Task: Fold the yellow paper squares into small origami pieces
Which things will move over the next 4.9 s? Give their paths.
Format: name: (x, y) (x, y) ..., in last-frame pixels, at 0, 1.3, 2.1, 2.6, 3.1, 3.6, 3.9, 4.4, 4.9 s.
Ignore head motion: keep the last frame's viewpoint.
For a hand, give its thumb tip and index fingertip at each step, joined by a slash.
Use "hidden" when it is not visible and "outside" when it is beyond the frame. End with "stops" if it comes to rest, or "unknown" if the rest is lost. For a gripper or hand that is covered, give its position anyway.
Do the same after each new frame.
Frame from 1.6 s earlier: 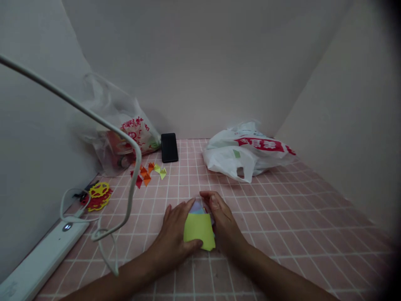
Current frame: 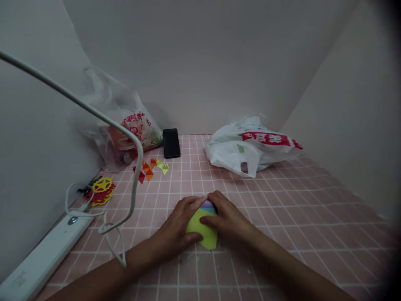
stack of colored paper squares: (202, 224) (194, 206) (196, 205) (194, 207) (202, 204) (199, 210) stops
yellow paper square: (202, 227) (194, 208) (196, 207) (194, 208) (202, 203) (199, 209) (198, 209) (199, 209) (192, 211)
left hand: (200, 235)/(207, 198) (192, 209)/(193, 195) (196, 212)/(195, 195) (192, 207)/(190, 193) (194, 209)/(191, 190) (197, 227)/(200, 194) (199, 227)/(197, 192) (196, 225)/(199, 194) (193, 229)/(193, 191)
right hand: (205, 217)/(204, 209) (205, 201)/(198, 189) (206, 200)/(197, 192) (201, 204)/(200, 186) (208, 201)/(210, 189) (208, 208)/(203, 197) (198, 224)/(195, 192) (204, 221)/(192, 190) (203, 230)/(197, 183)

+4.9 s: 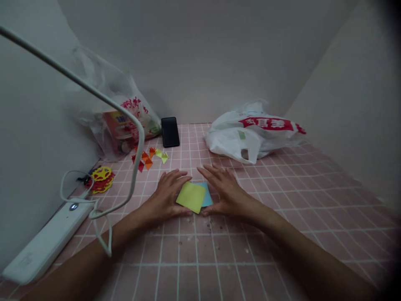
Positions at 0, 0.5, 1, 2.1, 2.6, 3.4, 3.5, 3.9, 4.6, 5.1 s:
yellow paper square: (191, 196) (194, 197) (194, 198) (197, 198) (197, 196) (195, 190) (195, 193) (195, 194) (195, 190) (189, 188)
left hand: (192, 213)/(192, 178) (191, 210)/(195, 181) (195, 206)/(197, 183) (199, 212)/(200, 194) (198, 215)/(200, 195) (185, 189)/(179, 198) (186, 190)/(179, 199) (189, 192)/(183, 199) (182, 193)/(190, 186) (183, 197)/(191, 188)
right hand: (202, 214)/(196, 169) (205, 208)/(193, 177) (201, 210)/(191, 179) (207, 212)/(199, 196) (209, 206)/(199, 195) (203, 188)/(206, 195) (200, 190)/(204, 194) (199, 190)/(204, 196) (207, 190)/(198, 190) (201, 195)/(195, 192)

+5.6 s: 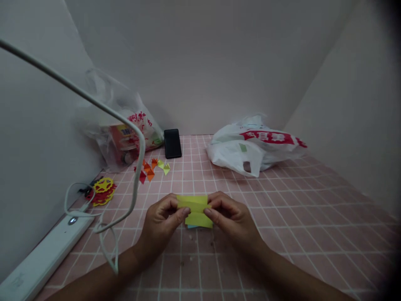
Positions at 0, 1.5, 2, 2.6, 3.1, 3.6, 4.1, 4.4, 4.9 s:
yellow paper square: (192, 204) (194, 211) (194, 211) (194, 211) (194, 210) (194, 211) (194, 211) (195, 211) (196, 219)
left hand: (188, 208)/(185, 216) (187, 212)/(180, 220) (186, 210)/(180, 219) (186, 210)/(181, 217) (186, 209)/(180, 216) (185, 207)/(179, 213) (185, 206)/(176, 202) (184, 208)/(183, 191) (193, 214)/(195, 220)
right hand: (205, 210)/(209, 217) (206, 211)/(215, 221) (204, 211)/(204, 199) (204, 209)/(208, 211) (204, 208)/(210, 214) (205, 208)/(209, 214) (205, 208)/(209, 214) (207, 207)/(208, 213) (201, 215)/(205, 221)

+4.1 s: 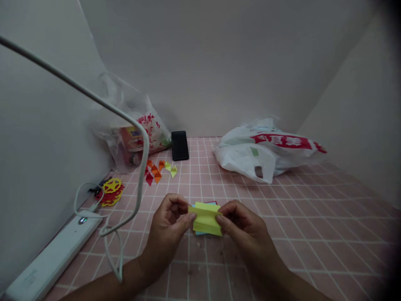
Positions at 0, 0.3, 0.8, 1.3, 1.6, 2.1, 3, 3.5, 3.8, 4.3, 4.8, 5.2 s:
yellow paper square: (204, 217) (205, 218) (206, 226) (209, 230) (206, 230) (203, 242) (208, 223) (205, 237) (205, 234) (207, 230) (201, 221) (195, 212)
left hand: (195, 212)/(186, 207) (194, 214)/(193, 195) (203, 221)/(205, 227) (205, 226)/(200, 239) (205, 224)/(200, 238) (210, 231)/(197, 241) (198, 223)/(195, 235) (206, 228)/(201, 240) (207, 225)/(199, 237) (206, 224)/(194, 234) (200, 219)/(197, 228) (193, 209)/(190, 219)
right hand: (216, 215)/(220, 221) (218, 214)/(220, 221) (212, 223)/(216, 229) (214, 216)/(218, 227) (211, 221)/(217, 231) (209, 223)/(217, 233) (221, 215)/(222, 224) (210, 224)/(215, 232) (206, 226)/(215, 236) (206, 227)/(215, 235) (208, 225)/(216, 237) (211, 215)/(213, 228)

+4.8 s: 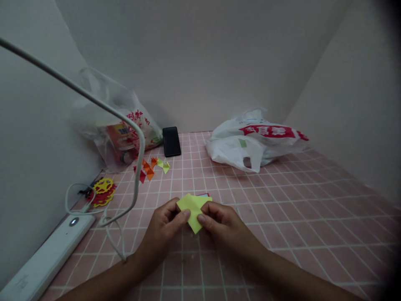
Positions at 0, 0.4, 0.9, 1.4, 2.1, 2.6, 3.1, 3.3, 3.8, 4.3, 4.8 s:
yellow paper square: (191, 212) (186, 204) (191, 207) (193, 215) (195, 211) (196, 228) (192, 226) (193, 215) (192, 215) (193, 209) (195, 209)
left hand: (190, 211)/(187, 219) (183, 202)/(181, 212) (191, 208)/(190, 214) (197, 214)/(193, 218) (183, 199)/(187, 221) (196, 219)/(190, 225) (195, 214)/(191, 219) (193, 214)/(191, 219) (189, 211)/(188, 210) (186, 203)/(185, 205) (189, 204)/(188, 211)
right hand: (197, 216)/(206, 226) (200, 206)/(203, 218) (197, 212)/(203, 221) (198, 214)/(205, 222) (202, 205)/(206, 220) (197, 215)/(203, 219) (198, 213)/(205, 218) (199, 213)/(202, 215) (203, 208)/(208, 212) (205, 208)/(207, 213) (204, 206)/(209, 215)

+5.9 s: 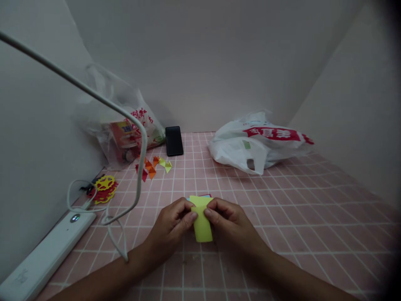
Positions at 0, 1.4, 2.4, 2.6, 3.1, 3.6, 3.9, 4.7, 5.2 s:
yellow paper square: (202, 223) (194, 234) (195, 224) (197, 223) (198, 222) (195, 222) (195, 222) stops
left hand: (197, 212)/(196, 220) (200, 216)/(196, 228) (199, 214)/(193, 225) (200, 214)/(194, 223) (200, 216)/(193, 213) (194, 214)/(192, 212) (196, 214)/(194, 210) (197, 211)/(194, 211) (194, 210)/(190, 207)
right hand: (204, 211)/(208, 220) (201, 217)/(210, 231) (202, 211)/(203, 218) (199, 214)/(202, 219) (203, 213)/(204, 211) (208, 213)/(204, 215) (207, 215)/(202, 215) (206, 217)/(201, 218) (204, 208)/(204, 218)

